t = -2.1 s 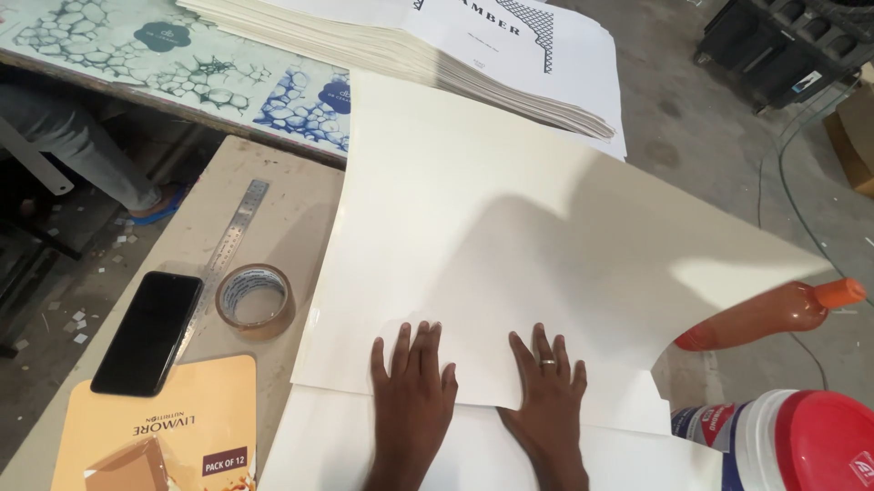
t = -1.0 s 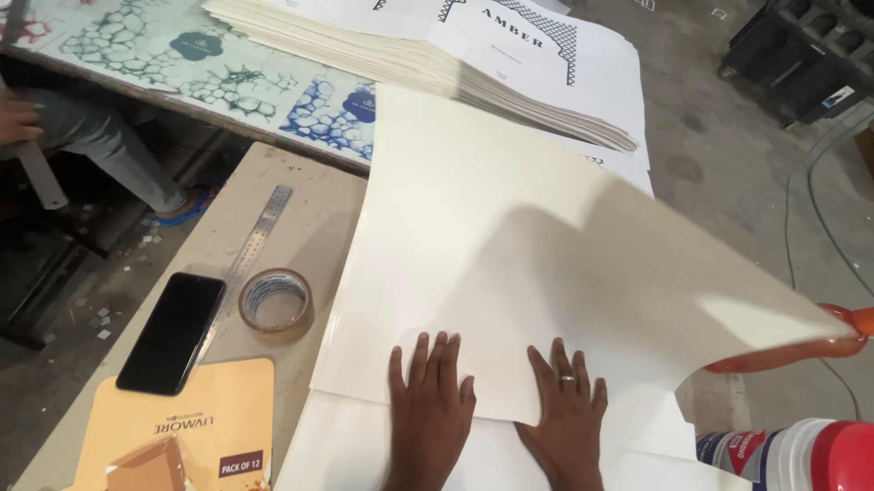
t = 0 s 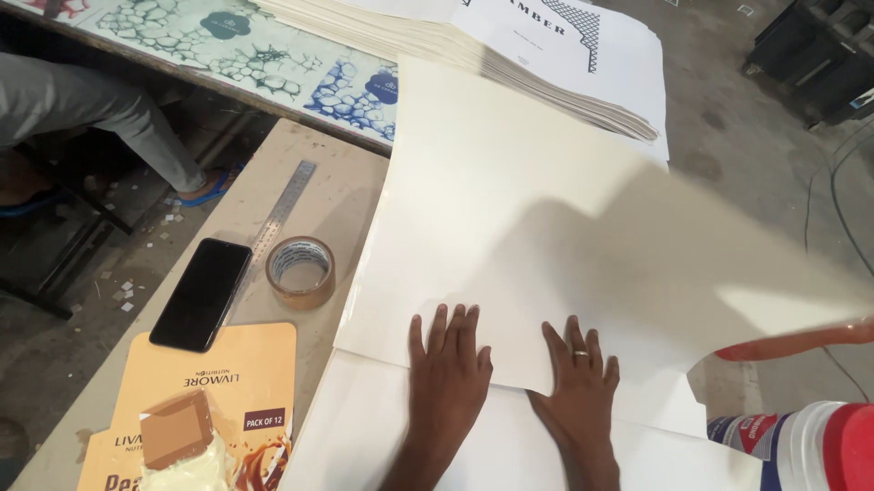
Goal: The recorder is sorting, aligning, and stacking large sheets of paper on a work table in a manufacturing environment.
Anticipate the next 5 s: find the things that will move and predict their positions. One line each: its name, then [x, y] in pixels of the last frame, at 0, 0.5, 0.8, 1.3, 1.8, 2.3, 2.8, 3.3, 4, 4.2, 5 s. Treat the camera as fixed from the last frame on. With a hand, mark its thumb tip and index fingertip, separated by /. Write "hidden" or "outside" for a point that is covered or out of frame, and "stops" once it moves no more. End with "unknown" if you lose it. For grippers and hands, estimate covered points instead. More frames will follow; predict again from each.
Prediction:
large cream paper sheet: [539, 245] [551, 246] [553, 248] [542, 250] [553, 250] [530, 262] [538, 248] [520, 259] [535, 252] [507, 269] [551, 248]

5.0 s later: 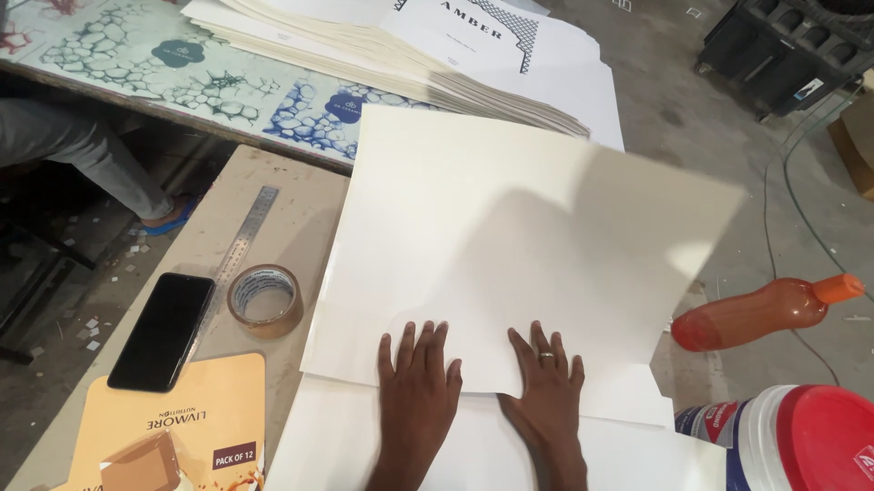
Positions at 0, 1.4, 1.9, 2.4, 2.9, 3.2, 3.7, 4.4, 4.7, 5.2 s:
large cream paper sheet: [505, 252] [497, 261] [504, 272] [507, 256] [509, 261] [503, 256] [506, 260] [503, 265] [505, 272] [500, 260]
left hand: [456, 363]/[440, 327] [452, 361]/[427, 325] [450, 364]/[419, 326] [447, 360]/[421, 323] stops

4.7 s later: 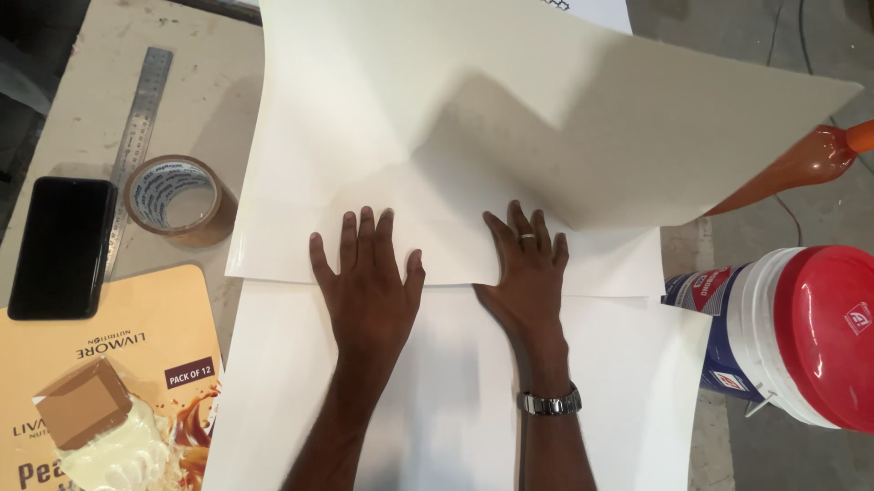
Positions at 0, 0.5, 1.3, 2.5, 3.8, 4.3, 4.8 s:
large cream paper sheet: [478, 143] [472, 129] [476, 132] [466, 157] [459, 160] [469, 155] [468, 149]

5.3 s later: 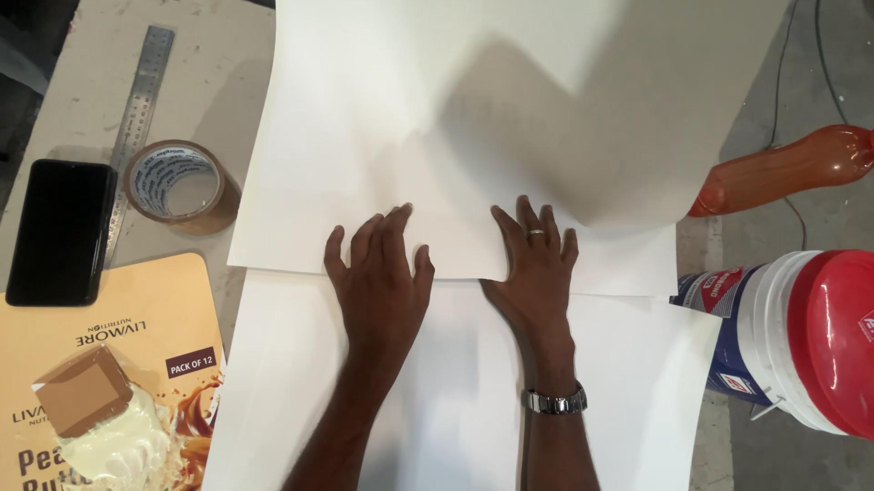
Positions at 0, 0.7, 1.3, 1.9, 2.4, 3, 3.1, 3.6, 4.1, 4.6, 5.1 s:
large cream paper sheet: [478, 134] [479, 135] [483, 130] [486, 120] [479, 121] [490, 111] [491, 108] [455, 144] [490, 112] [463, 134] [473, 128]

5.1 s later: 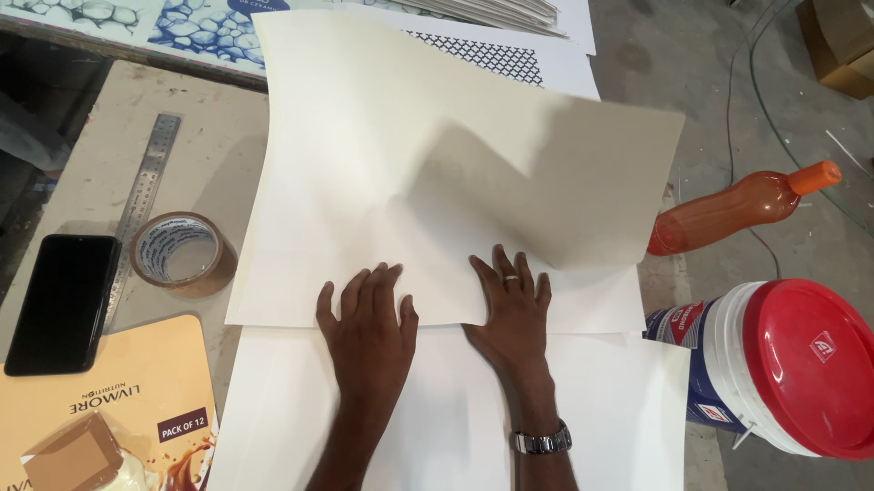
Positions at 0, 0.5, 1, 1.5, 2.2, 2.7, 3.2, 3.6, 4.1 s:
large cream paper sheet: [444, 188] [461, 167] [447, 181] [440, 192] [452, 183] [451, 186] [435, 196] [442, 188] [464, 172]

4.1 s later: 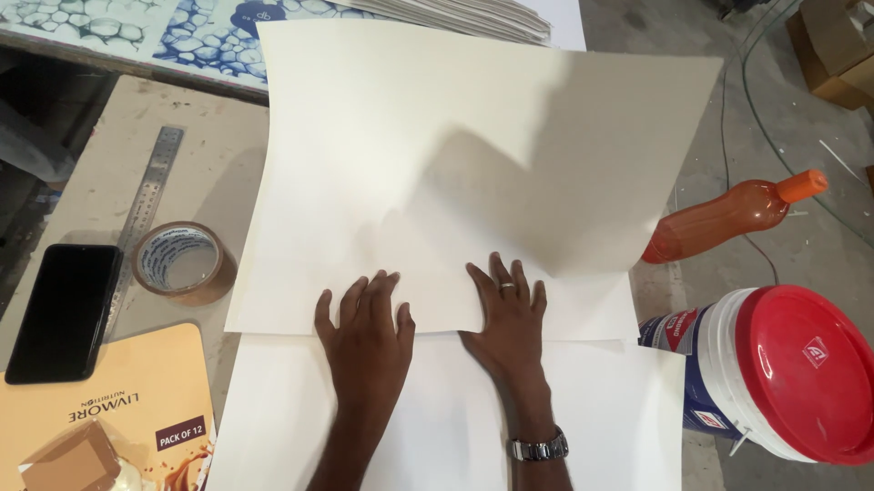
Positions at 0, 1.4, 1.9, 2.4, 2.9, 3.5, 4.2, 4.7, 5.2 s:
large cream paper sheet: [457, 184] [443, 195] [434, 206] [451, 189] [436, 205] [453, 189] [380, 237] [412, 221] [431, 207]

